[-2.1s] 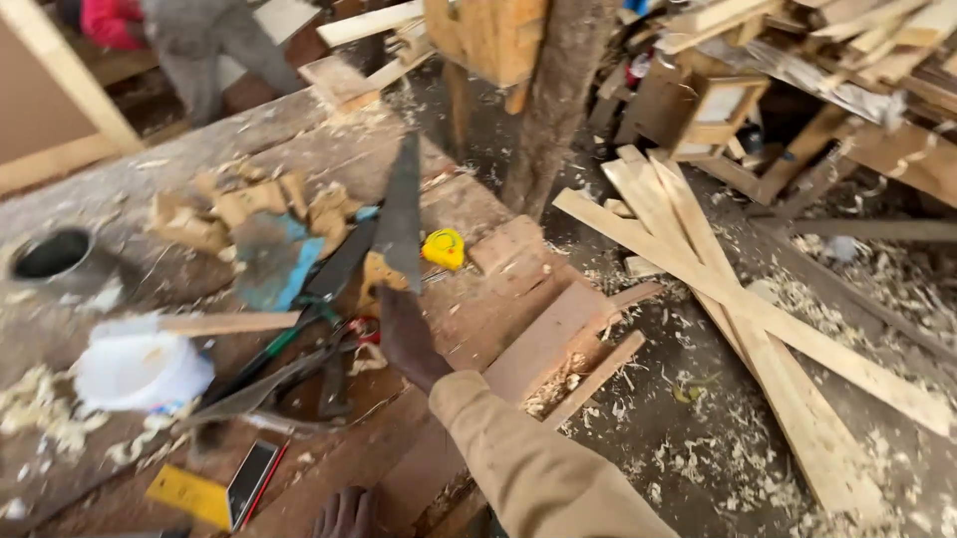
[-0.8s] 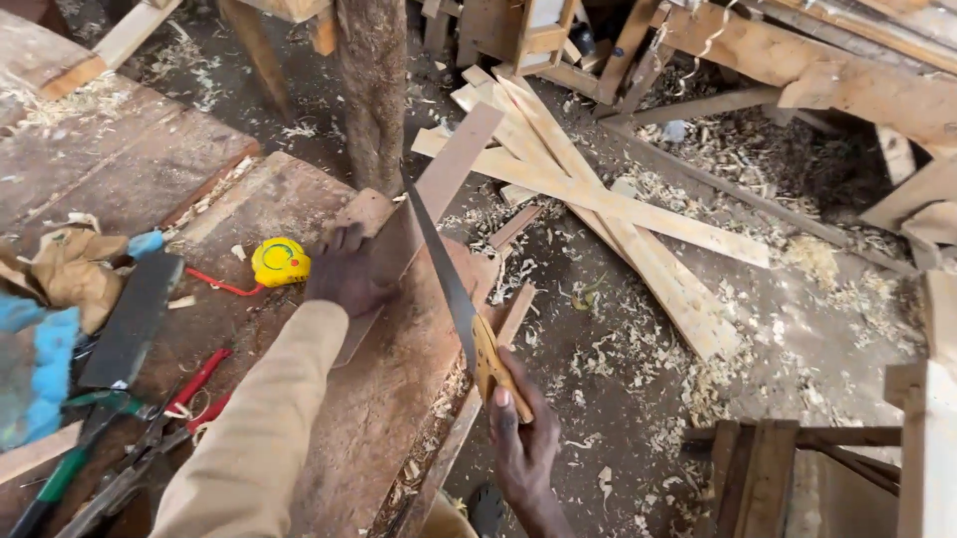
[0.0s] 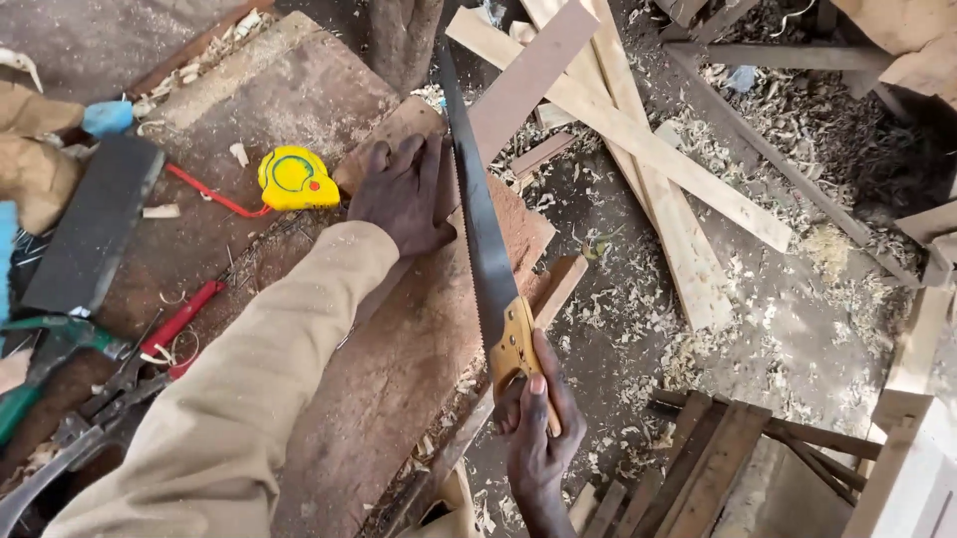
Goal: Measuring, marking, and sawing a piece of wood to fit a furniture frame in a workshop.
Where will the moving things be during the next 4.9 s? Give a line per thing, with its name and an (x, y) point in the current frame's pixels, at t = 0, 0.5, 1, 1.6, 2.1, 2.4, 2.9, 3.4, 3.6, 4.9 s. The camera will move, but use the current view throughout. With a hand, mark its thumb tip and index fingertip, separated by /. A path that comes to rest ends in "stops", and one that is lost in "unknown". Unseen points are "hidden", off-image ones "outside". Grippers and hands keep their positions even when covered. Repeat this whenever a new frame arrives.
hand saw with wooden handle: (490, 262) (498, 254) (469, 124) (481, 175) (440, 80) (485, 220) (438, 57) (474, 212) (456, 136) (458, 96)
reddish-brown wooden moulding strip: (456, 161) (458, 164) (449, 167) (445, 170) (439, 173) (440, 163) (442, 165) (437, 171) (437, 177) (444, 173)
left hand: (460, 235)/(438, 134) (457, 235)/(435, 138) (439, 236)/(412, 137) (431, 238)/(402, 147) (437, 242)/(400, 149) (439, 240)/(399, 145) (438, 236)/(399, 137) (432, 241)/(397, 147) (434, 242)/(396, 144) (440, 243)/(405, 148)
right hand: (546, 388)/(541, 348) (555, 361)/(546, 323) (513, 187)/(507, 154) (534, 253)/(522, 215) (487, 126)/(481, 89) (543, 321)/(537, 288) (478, 78)/(474, 55) (544, 325)/(531, 286) (511, 212)/(509, 175) (498, 168)/(489, 130)

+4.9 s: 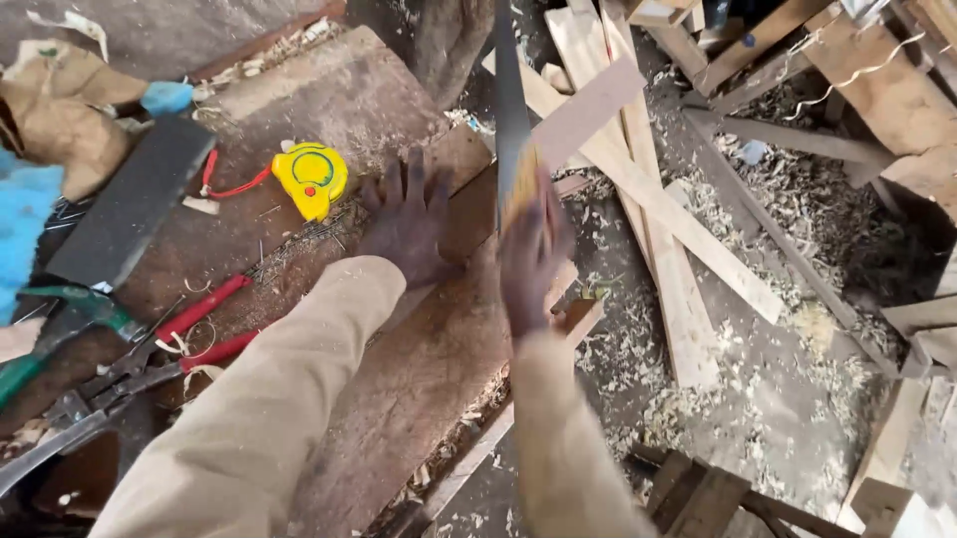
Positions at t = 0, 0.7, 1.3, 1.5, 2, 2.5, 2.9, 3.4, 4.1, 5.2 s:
hand saw with wooden handle: (514, 134) (493, 111) (496, 110) (516, 222) (517, 135) (492, 103) (510, 265) (512, 274) (518, 307) (534, 232)
left hand: (463, 269)/(444, 172) (455, 263)/(438, 167) (458, 266)/(437, 170) (447, 255)/(442, 167) (452, 259)/(441, 167) (456, 267)/(432, 170) (450, 256)/(439, 165) (455, 254)/(431, 162) (456, 262)/(438, 166) (466, 261)/(447, 169)
right hand: (542, 209)/(538, 171) (537, 179)/(533, 143) (537, 154)/(532, 117) (548, 328)/(550, 279) (549, 209)/(546, 170) (523, 136)/(521, 105) (550, 402)/(549, 355) (535, 415)/(545, 373) (543, 441)/(547, 399) (552, 318)/(553, 286)

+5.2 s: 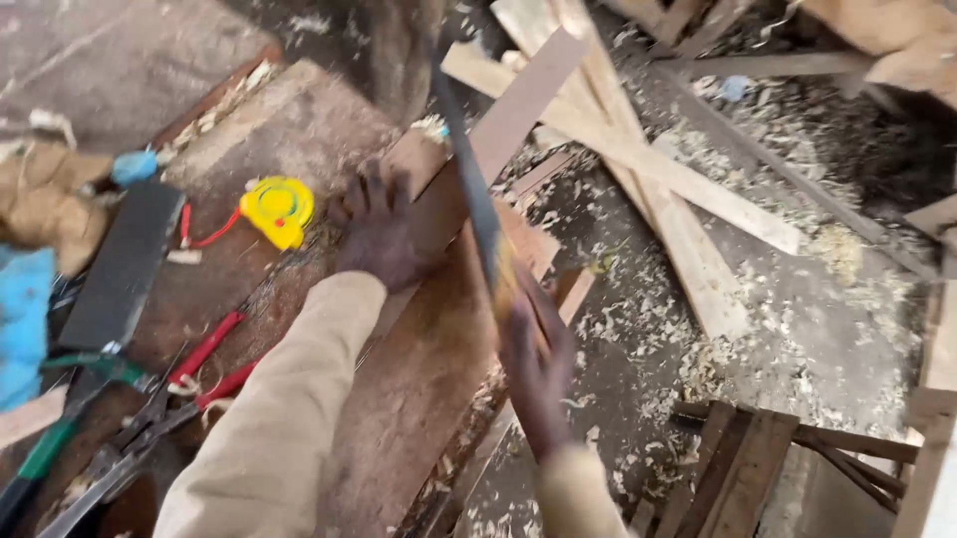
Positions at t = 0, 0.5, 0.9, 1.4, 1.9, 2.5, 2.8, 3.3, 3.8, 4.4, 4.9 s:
hand saw with wooden handle: (483, 217) (455, 108) (474, 200) (493, 290) (466, 214) (484, 211) (469, 174) (499, 290) (505, 274) (483, 224) (461, 104)
right hand: (517, 296)/(516, 264) (487, 161)/(478, 144) (519, 269)/(503, 235) (541, 394)/(541, 354) (511, 298)/(518, 262) (516, 283)/(514, 238) (505, 267)/(509, 230) (545, 394)/(540, 359) (515, 314)/(516, 269) (515, 308)/(516, 267) (495, 141)/(497, 138)

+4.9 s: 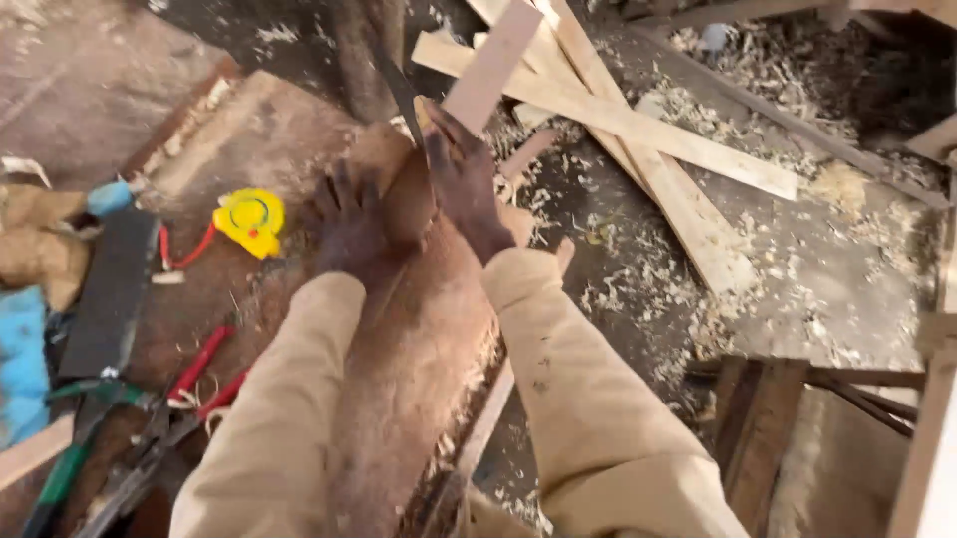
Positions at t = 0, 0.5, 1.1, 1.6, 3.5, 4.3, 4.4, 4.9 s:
hand saw with wooden handle: (411, 108) (402, 115) (407, 150) (476, 292) (525, 366) (526, 385) (494, 290) (534, 400)
reddish-brown wooden moulding strip: (413, 187) (408, 194) (405, 187) (421, 200) (470, 275) (467, 271) (458, 258) (470, 267)
left hand: (421, 252)/(374, 173) (418, 256)/(369, 181) (413, 253)/(366, 177) (418, 253)/(373, 179) (433, 267)/(426, 242) (437, 261)/(431, 230) (432, 261)/(434, 234) (431, 257)/(434, 239)
right hand: (449, 139)/(451, 136) (435, 162)/(432, 148) (460, 222)/(448, 185) (522, 378)/(517, 338) (568, 479)/(555, 425) (571, 493)/(561, 447) (528, 381)/(518, 341) (585, 521)/(572, 473)

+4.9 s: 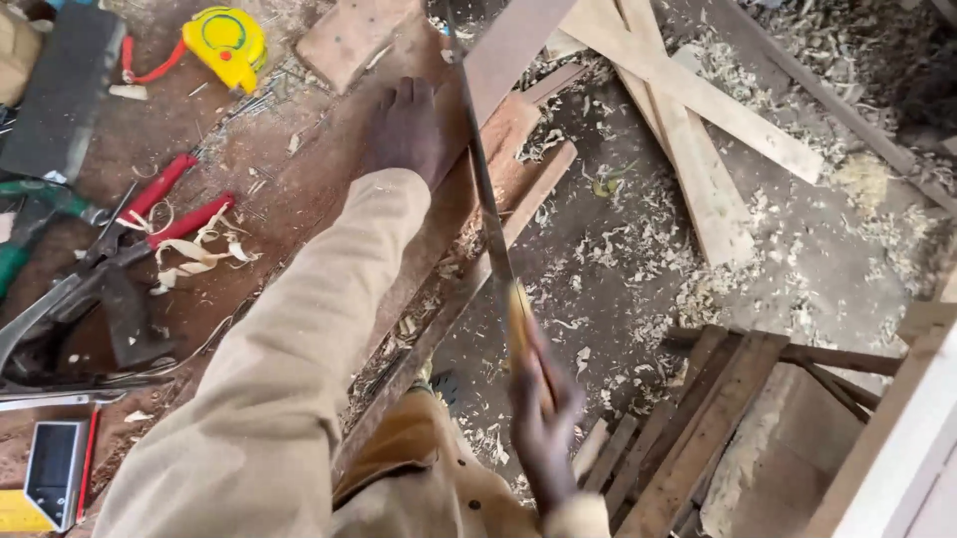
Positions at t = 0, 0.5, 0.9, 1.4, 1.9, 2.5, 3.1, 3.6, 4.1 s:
hand saw with wooden handle: (495, 239) (500, 268) (466, 46) (466, 106) (490, 287) (491, 184) (431, 157) (319, 118) hidden
reddish-brown wooden moulding strip: (453, 134) (454, 132) (444, 110) (450, 116) (452, 131) (435, 190) (293, 172) (210, 188) (506, 374)
left hand: (412, 113)/(417, 95) (431, 95)/(433, 108) (426, 122)/(422, 100) (422, 117)/(419, 95) (420, 113)/(413, 94) (420, 111)/(410, 86) (274, 210)/(283, 180) (217, 204)/(241, 172) (505, 294)/(501, 292)
right hand: (528, 359)/(522, 317) (527, 384)/(526, 335) (485, 148)/(486, 116) (487, 208)/(485, 168) (517, 426)/(521, 379) (490, 265)/(489, 224) (391, 298)/(395, 248) (290, 299)/(327, 241) (480, 473)/(549, 453)

